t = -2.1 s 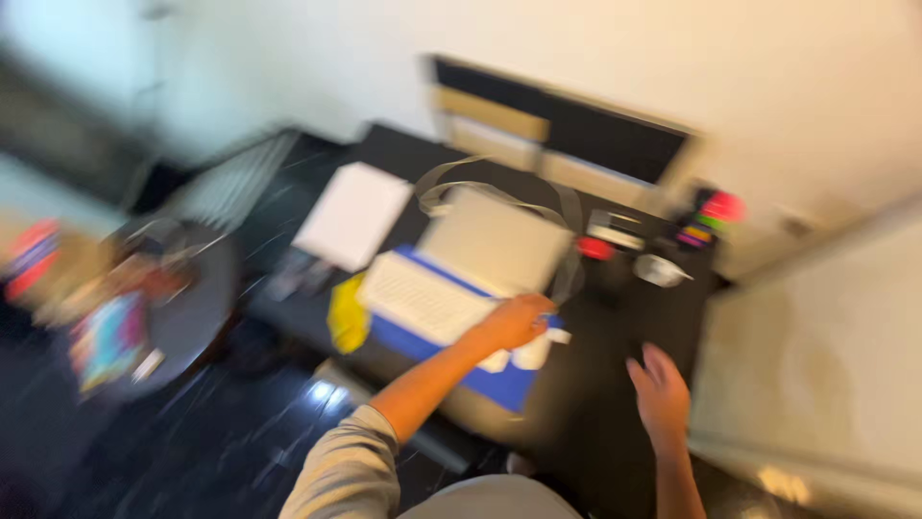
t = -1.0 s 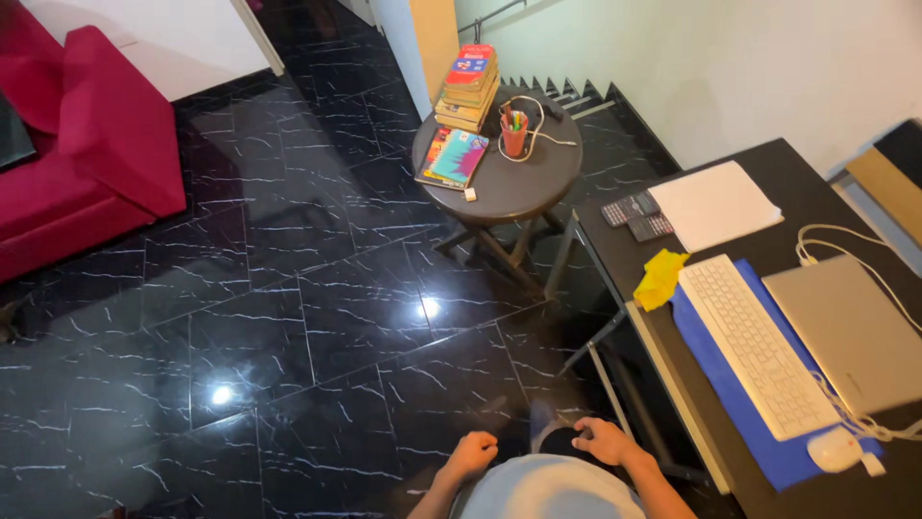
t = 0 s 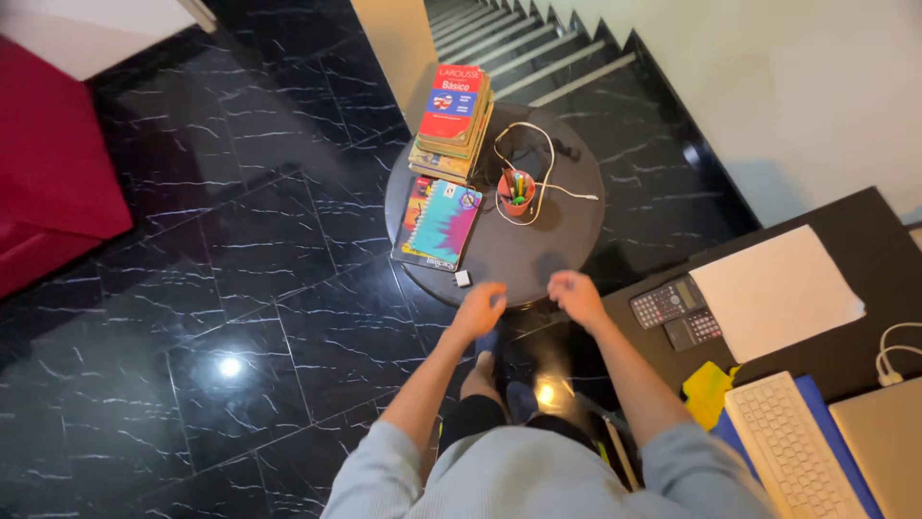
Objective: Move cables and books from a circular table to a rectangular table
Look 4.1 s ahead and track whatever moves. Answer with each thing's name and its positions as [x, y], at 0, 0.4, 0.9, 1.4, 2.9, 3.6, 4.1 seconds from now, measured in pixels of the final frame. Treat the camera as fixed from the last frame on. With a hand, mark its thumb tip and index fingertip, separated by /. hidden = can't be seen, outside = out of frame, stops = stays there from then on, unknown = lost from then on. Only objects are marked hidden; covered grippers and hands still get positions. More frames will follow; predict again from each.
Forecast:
white charging cable: [542, 163] [542, 163] [546, 162] [535, 134] [521, 72] [626, 104] [698, 265]
left hand: [503, 299]/[504, 287] [515, 245]/[526, 205] [515, 243]/[525, 208] [510, 227]/[526, 193] [447, 90]/[451, 80] [569, 114]/[573, 101] [610, 302]/[622, 287]
right hand: [549, 288]/[547, 284] [539, 214]/[545, 204] [537, 202]/[538, 202] [531, 160]/[530, 163] [552, 101]/[548, 105] [636, 220]/[638, 213] [728, 327]/[711, 330]

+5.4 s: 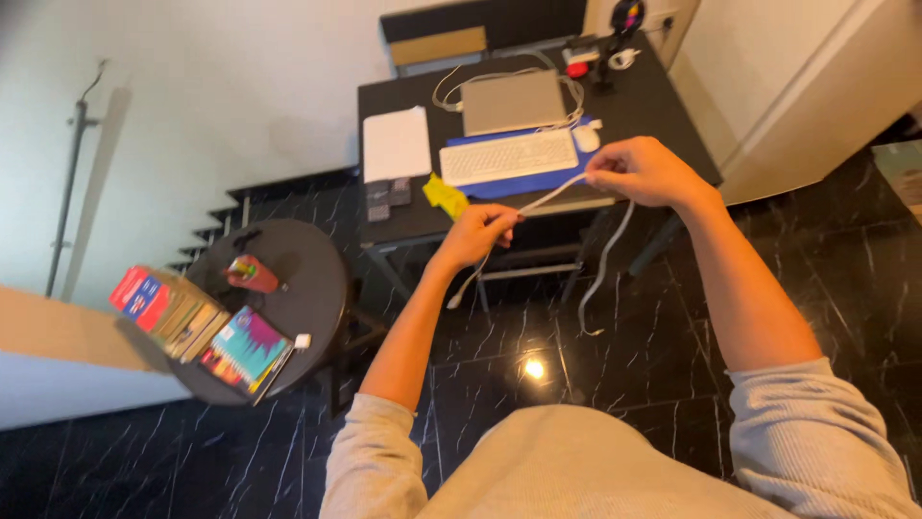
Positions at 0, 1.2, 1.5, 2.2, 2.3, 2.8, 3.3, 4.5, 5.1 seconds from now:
white charging cable: [559, 190] [621, 187] [610, 200] [629, 223] [628, 220] [606, 211] [600, 216] [564, 215] [586, 229]
left hand: [514, 216]/[520, 216] [653, 244]/[687, 237] [608, 187]/[646, 145] [603, 228]/[634, 199] [611, 243]/[635, 228] [637, 239]/[667, 220] [584, 214]/[617, 173] [575, 230]/[593, 213] [614, 246]/[649, 258]
right hand: [590, 184]/[588, 178] [620, 162]/[612, 164] [615, 206]/[609, 214] [643, 221]/[654, 221] [642, 211]/[644, 215] [607, 197]/[607, 215] [627, 217]/[637, 227] [593, 224]/[593, 225] [587, 212]/[581, 219]

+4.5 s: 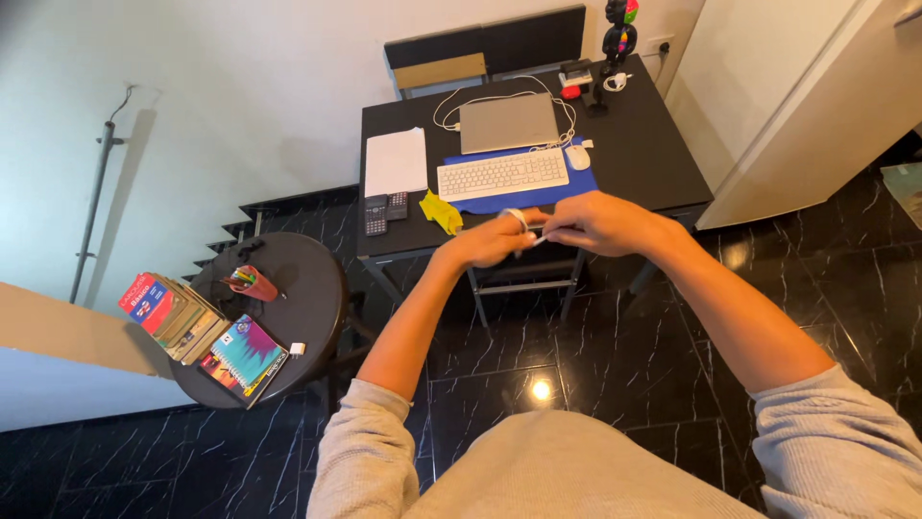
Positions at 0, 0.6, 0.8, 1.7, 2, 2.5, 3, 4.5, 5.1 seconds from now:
white charging cable: [524, 228] [537, 240] [516, 210] [536, 254] [545, 236] [574, 228] [591, 214] [694, 156] [671, 75]
left hand: [535, 242]/[555, 226] [552, 254]/[589, 266] [471, 177]/[571, 193] [532, 230]/[558, 288] [560, 265]/[555, 272] [576, 230]/[574, 228] [585, 205]/[586, 200] [692, 145]/[693, 141] [668, 61]/[668, 59]
right hand: [549, 236]/[550, 237] [545, 224]/[540, 231] [548, 240]/[545, 246] [550, 252]/[545, 245] [551, 239]/[561, 244] [585, 214]/[596, 227] [618, 194]/[611, 199] [705, 157]/[700, 141] [719, 75]/[722, 73]

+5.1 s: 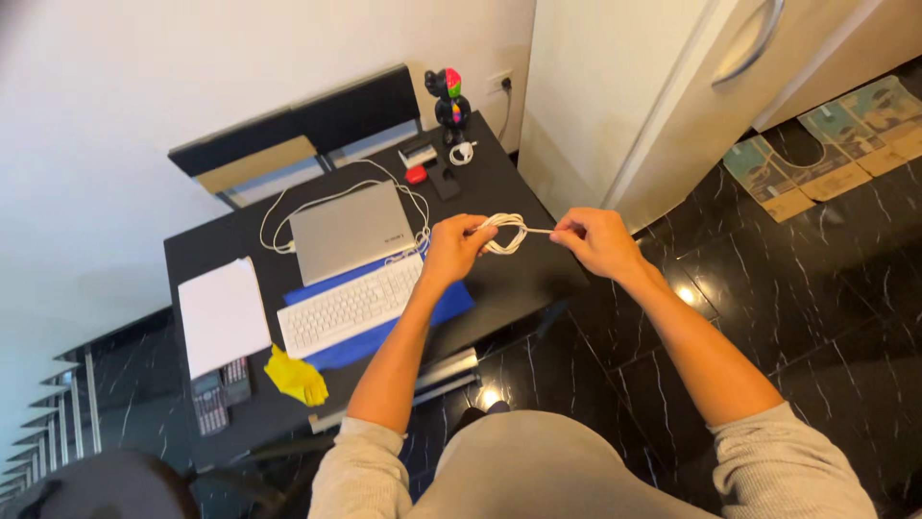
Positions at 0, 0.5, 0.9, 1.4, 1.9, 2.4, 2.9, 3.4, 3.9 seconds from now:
white charging cable: [504, 234] [494, 199] [487, 171] [481, 157] [464, 149] stops
left hand: [495, 230]/[494, 223] [488, 194]/[484, 187] [476, 162]/[476, 161] [473, 150]/[471, 155] [459, 150]/[453, 154] [455, 152]/[448, 156] [456, 150]/[448, 152] [452, 158]/[443, 148] [393, 346]/[382, 341]
right hand: [556, 238]/[559, 235] [512, 206]/[521, 190] [501, 178]/[494, 163] [491, 149]/[493, 148] [473, 129]/[475, 131] [470, 131]/[477, 132] [467, 131]/[479, 121] [471, 150]/[479, 129] [460, 314]/[444, 288]

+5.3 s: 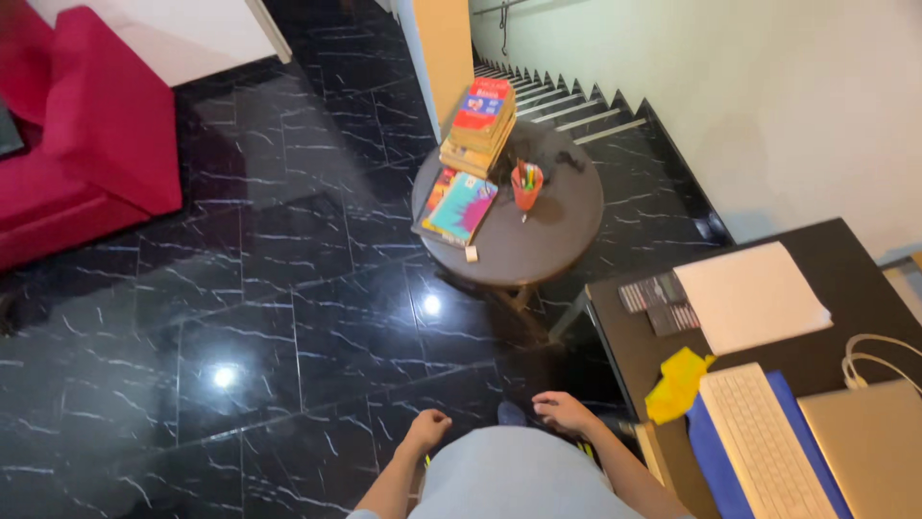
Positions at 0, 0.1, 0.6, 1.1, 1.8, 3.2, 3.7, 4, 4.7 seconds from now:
thin black cable: [510, 156] [510, 156] [510, 156] [526, 148] [531, 136] [810, 235] [793, 356] [739, 442] outside
left hand: [452, 419]/[450, 422] [457, 386]/[455, 387] [492, 233]/[490, 235] [522, 158]/[532, 157] [523, 125]/[522, 119] [794, 205]/[819, 195] [676, 253]/[684, 253] [626, 279]/[614, 283] outside
right hand: [534, 406]/[529, 402] [535, 386]/[531, 382] [545, 264]/[544, 263] [555, 194]/[563, 190] [568, 157]/[573, 152] [807, 260]/[804, 250] [914, 487]/[891, 483] outside outside

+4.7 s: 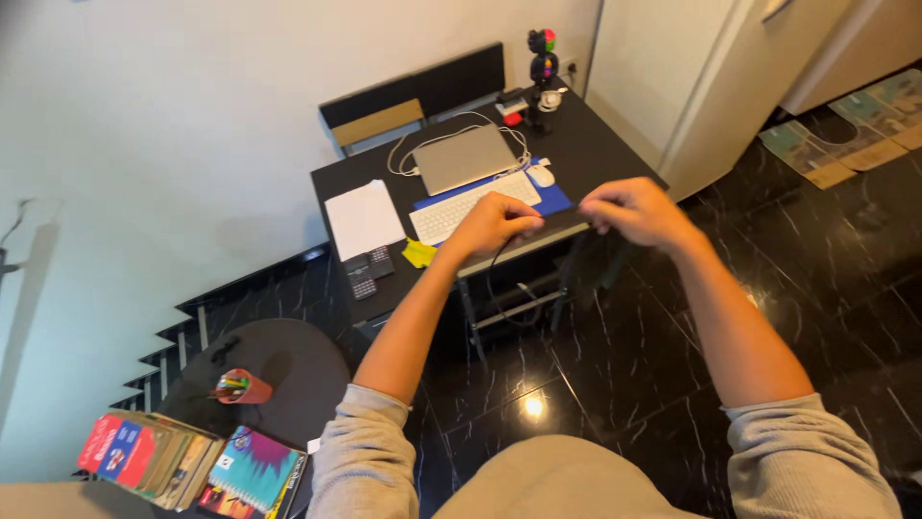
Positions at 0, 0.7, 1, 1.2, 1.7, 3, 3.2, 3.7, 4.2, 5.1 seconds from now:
thin black cable: [560, 211] [626, 187] [617, 201] [621, 195] [613, 202] [662, 235] [624, 213] [606, 199] [642, 243] [651, 261]
left hand: [539, 224]/[542, 219] [583, 203]/[585, 203] [610, 203]/[613, 203] [597, 208]/[601, 209] [635, 229]/[653, 223] [698, 279]/[740, 259] [653, 230]/[687, 215] [602, 168]/[653, 144] [662, 237]/[714, 298] [692, 297]/[709, 311]
right hand: [584, 206]/[580, 213] [675, 173]/[669, 175] [628, 201]/[621, 201] [646, 186]/[639, 187] [642, 177]/[642, 188] [658, 183]/[655, 188] [645, 206]/[642, 227] [659, 234]/[666, 239] [640, 223]/[633, 230] [657, 228]/[652, 238]

